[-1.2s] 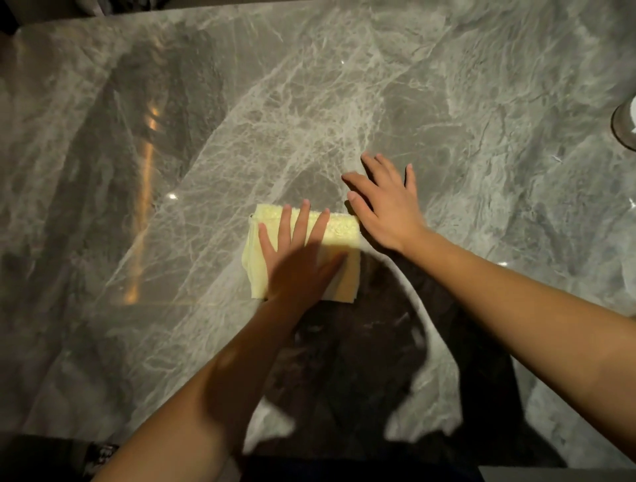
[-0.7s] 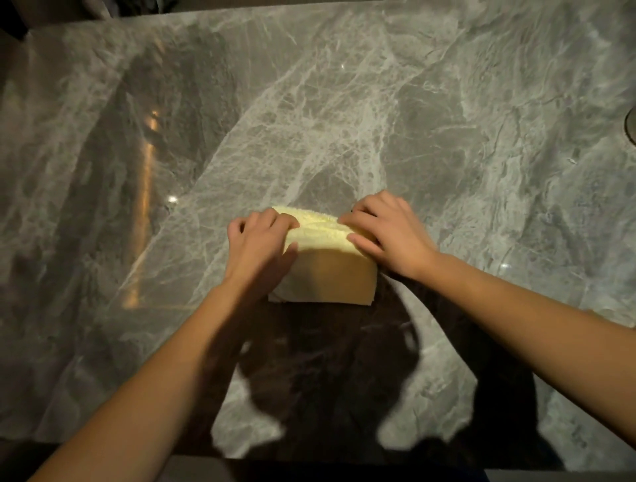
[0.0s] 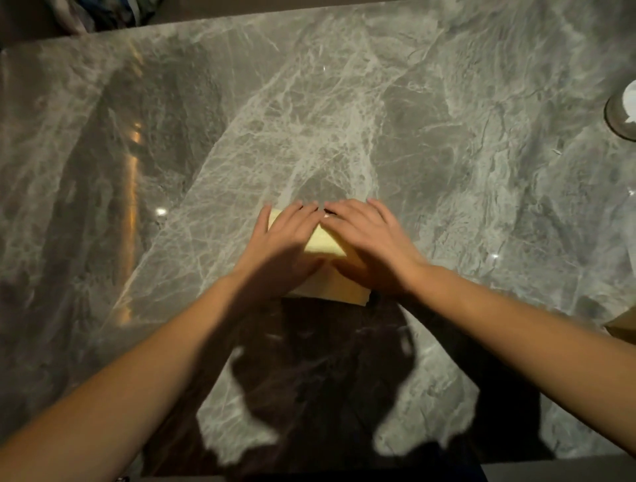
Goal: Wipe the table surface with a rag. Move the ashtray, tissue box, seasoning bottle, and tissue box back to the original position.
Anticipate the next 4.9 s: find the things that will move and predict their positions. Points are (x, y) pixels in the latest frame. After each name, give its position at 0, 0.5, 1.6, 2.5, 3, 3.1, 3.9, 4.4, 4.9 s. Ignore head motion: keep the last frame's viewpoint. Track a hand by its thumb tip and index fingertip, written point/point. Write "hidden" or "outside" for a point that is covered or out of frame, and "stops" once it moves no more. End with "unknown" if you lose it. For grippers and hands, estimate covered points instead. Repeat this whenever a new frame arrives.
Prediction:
yellow rag: (320, 256) (321, 257) (328, 244) stops
white round ashtray: (623, 110) (623, 110) (623, 110) outside outside stops
left hand: (320, 260)/(318, 213) (325, 259)/(318, 211) outside outside outside outside outside outside outside
right hand: (331, 255)/(325, 214) (336, 274)/(342, 214) outside outside outside outside outside outside outside

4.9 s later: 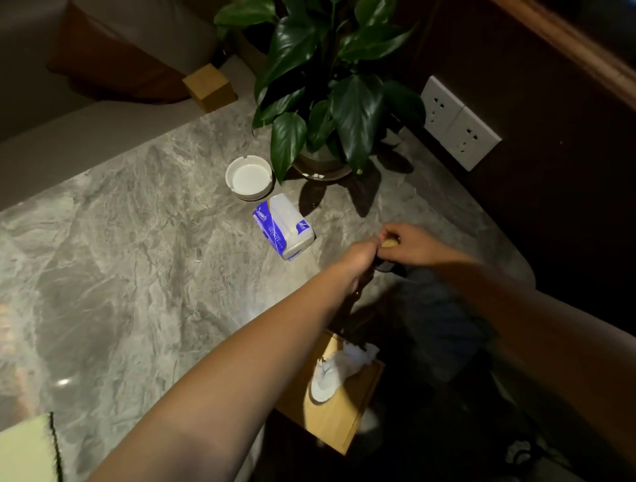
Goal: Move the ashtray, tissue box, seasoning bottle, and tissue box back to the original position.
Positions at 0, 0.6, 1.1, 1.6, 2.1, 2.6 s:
seasoning bottle with gold cap: (388, 252) (407, 254) (402, 253) stops
wooden tissue box: (331, 391) (331, 391) (331, 391) (329, 378) (330, 370) (337, 299)
left hand: (378, 241)/(388, 251) (410, 230)/(408, 249) (351, 263)/(333, 250) (307, 360)/(309, 364) (308, 352)/(311, 349) (320, 275)/(317, 267)
right hand: (376, 254)/(380, 247) (396, 254)/(390, 244) (355, 276)/(352, 259) (365, 365)/(364, 361) (352, 381)/(347, 385) (351, 312)/(347, 308)

